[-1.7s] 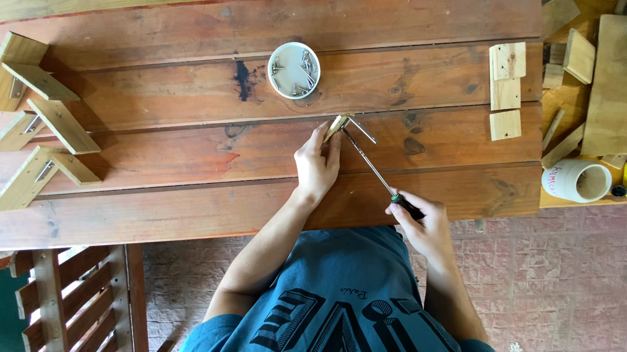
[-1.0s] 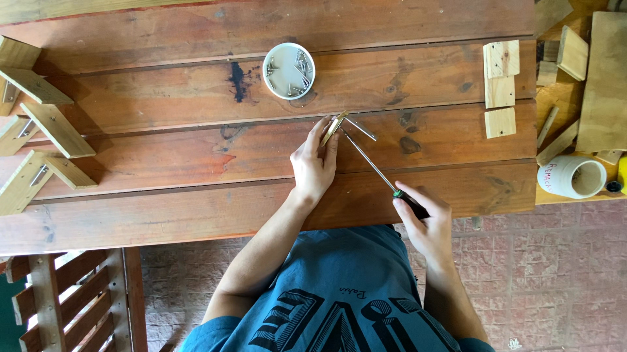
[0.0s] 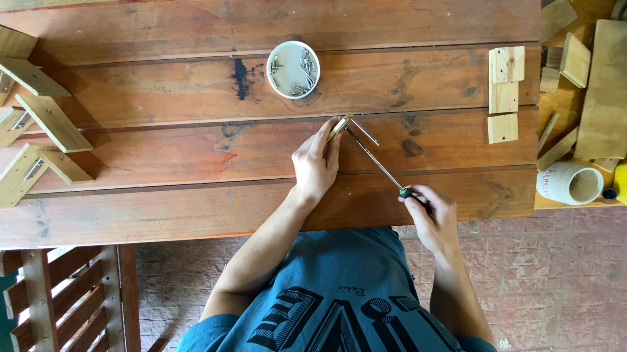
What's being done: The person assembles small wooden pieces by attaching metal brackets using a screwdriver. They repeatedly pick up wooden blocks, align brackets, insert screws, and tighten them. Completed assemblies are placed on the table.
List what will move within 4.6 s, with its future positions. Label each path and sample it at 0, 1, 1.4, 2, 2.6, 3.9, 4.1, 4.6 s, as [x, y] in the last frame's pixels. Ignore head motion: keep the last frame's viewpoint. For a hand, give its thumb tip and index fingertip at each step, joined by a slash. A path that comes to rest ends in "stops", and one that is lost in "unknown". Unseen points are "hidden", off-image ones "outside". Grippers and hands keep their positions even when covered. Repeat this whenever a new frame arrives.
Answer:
screwdriver with black and green handle: [394, 181] [378, 178] [381, 172] [382, 172] [383, 173] [388, 172] [388, 175] [390, 179]
small wooden block: [338, 127] [326, 121] [329, 119] [331, 119] [327, 124] stops
metal L-bracket: [354, 121] [341, 117] [343, 116] stops
left hand: [339, 134]/[336, 119] [325, 128]/[325, 115] stops
right hand: [406, 200]/[403, 195] [387, 197]/[382, 194] [388, 192]/[393, 185] [389, 194]/[389, 186] [393, 190]/[399, 177] [400, 189]/[409, 181] [402, 192]/[402, 191] [407, 194]/[408, 185]

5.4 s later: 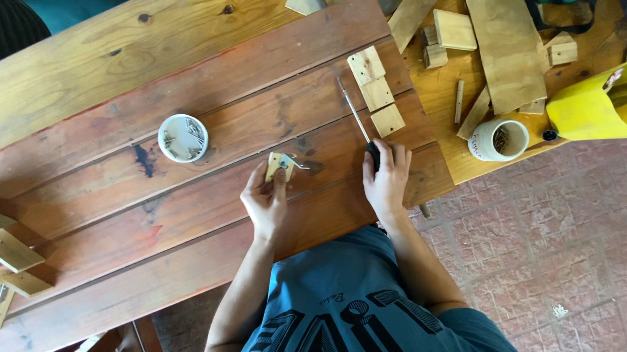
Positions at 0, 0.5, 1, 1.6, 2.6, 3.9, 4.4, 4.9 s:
small wooden block: [279, 166] [292, 170] [235, 189] [182, 193] [177, 189] [226, 176] [214, 168] [254, 188]
metal L-bracket: [289, 159] [303, 162] [232, 181] [170, 187] [165, 182] [237, 168] [237, 150] [237, 150]
left hand: [281, 171]/[273, 161] [293, 174]/[283, 164] [223, 197]/[214, 187] [153, 203]/[145, 192] [147, 200]/[142, 189] [215, 179]/[204, 176] [207, 178]/[198, 177] [243, 199]/[226, 182]
right hand: [369, 153]/[374, 139] [329, 176]/[330, 169] [221, 194]/[220, 191] [161, 199]/[158, 197] [177, 158]/[176, 156] [250, 180]/[253, 178] [260, 161]/[257, 159] [262, 191]/[240, 181]

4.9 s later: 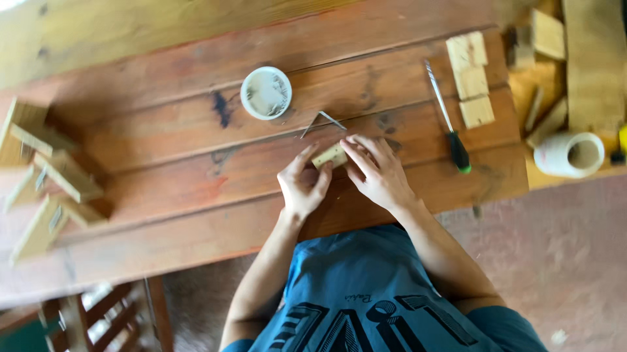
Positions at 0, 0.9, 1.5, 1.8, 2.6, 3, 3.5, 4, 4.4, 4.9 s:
small wooden block: [330, 156] [479, 139] [479, 139] [479, 139] [479, 139] [479, 139] [479, 139] [479, 139] [479, 139] hidden
metal L-bracket: [321, 113] [321, 113] [321, 113] [321, 113] [321, 113] [321, 113] [319, 116] [306, 132] [269, 187] [185, 282]
left hand: [330, 163]/[319, 142] [457, 178]/[455, 163] [458, 155]/[456, 153] [457, 154]/[452, 154] [412, 167]/[408, 164] [314, 163]/[313, 157] [305, 142]/[300, 137] [296, 163]/[294, 159] [261, 223]/[262, 220] [185, 319]/[182, 319]
right hand: [351, 158]/[339, 142] [484, 158]/[522, 145] [477, 158]/[515, 147] [475, 158]/[512, 145] [466, 161]/[473, 161] [371, 159]/[374, 158] [340, 132]/[343, 126] [332, 141]/[333, 141] [293, 186]/[292, 187] [203, 278]/[202, 279]

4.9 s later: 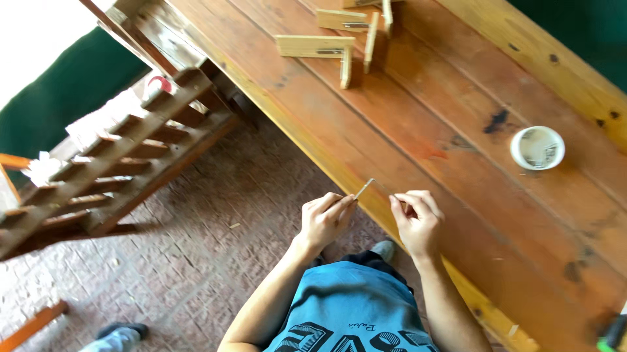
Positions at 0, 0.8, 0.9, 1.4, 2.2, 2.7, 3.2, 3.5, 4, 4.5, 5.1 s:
metal L-bracket: [370, 183] [239, 115] [227, 97] [215, 12] outside outside outside outside outside stops
left hand: [353, 202]/[354, 200] [218, 134]/[218, 133] [206, 115]/[206, 114] [194, 25]/[194, 23] outside outside outside outside outside outside [285, 14]/[293, 3]
right hand: [393, 195]/[397, 196] [255, 122]/[255, 118] [245, 103]/[244, 99] [236, 16]/[233, 12] outside outside outside outside outside outside [320, 33]/[330, 25]

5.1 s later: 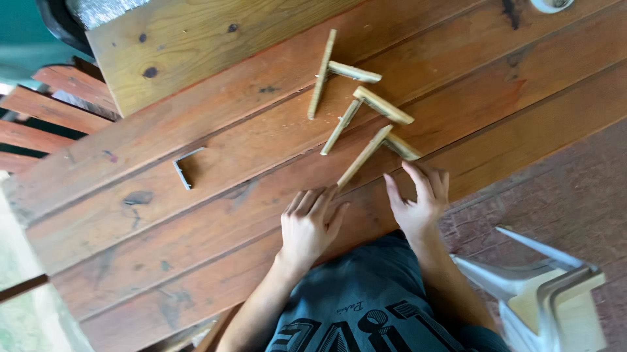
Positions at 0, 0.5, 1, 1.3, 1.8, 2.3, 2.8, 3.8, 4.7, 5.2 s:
L-shaped wooden assembly with bracket: [375, 150] [381, 141] [394, 140] [432, 148] [506, 171] [597, 156] [611, 103] [616, 80] outside [601, 71]
left hand: [345, 202]/[337, 188] [385, 153]/[375, 127] [397, 144]/[390, 137] [436, 157]/[436, 124] [528, 153]/[526, 131] [609, 133]/[601, 115] [617, 82]/[608, 65] [622, 52]/[611, 41] outside [606, 50]/[596, 39]
right hand: [389, 170]/[400, 159] [396, 147]/[403, 137] [410, 143]/[417, 135] [457, 149]/[461, 144] [542, 145]/[569, 126] outside outside outside outside outside

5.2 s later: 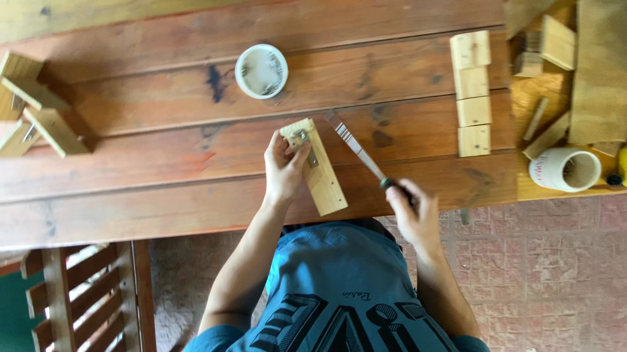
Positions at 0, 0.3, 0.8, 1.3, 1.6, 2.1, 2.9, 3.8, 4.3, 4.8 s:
screwdriver with black and green handle: [373, 168] [336, 183] [329, 184] [327, 185] [327, 188] stops
L-shaped wooden assembly with bracket: [316, 166] [299, 160] [301, 160] [297, 160] [297, 163] stops
left hand: [306, 147]/[298, 134] [288, 139]/[278, 124] [289, 138]/[280, 124] [283, 138]/[272, 125] [281, 141]/[270, 127] [283, 144]/[271, 131] [280, 147]/[270, 132] [279, 147]/[268, 127] [280, 146]/[269, 126] [283, 145]/[273, 127]
right hand: [387, 191]/[384, 189] [349, 198]/[342, 199] [338, 198]/[329, 201] [336, 200]/[328, 195] [337, 201]/[330, 197] [338, 202]/[330, 200] [338, 205]/[329, 202] [327, 217]/[326, 203] [330, 211]/[326, 198] [323, 211]/[324, 196]

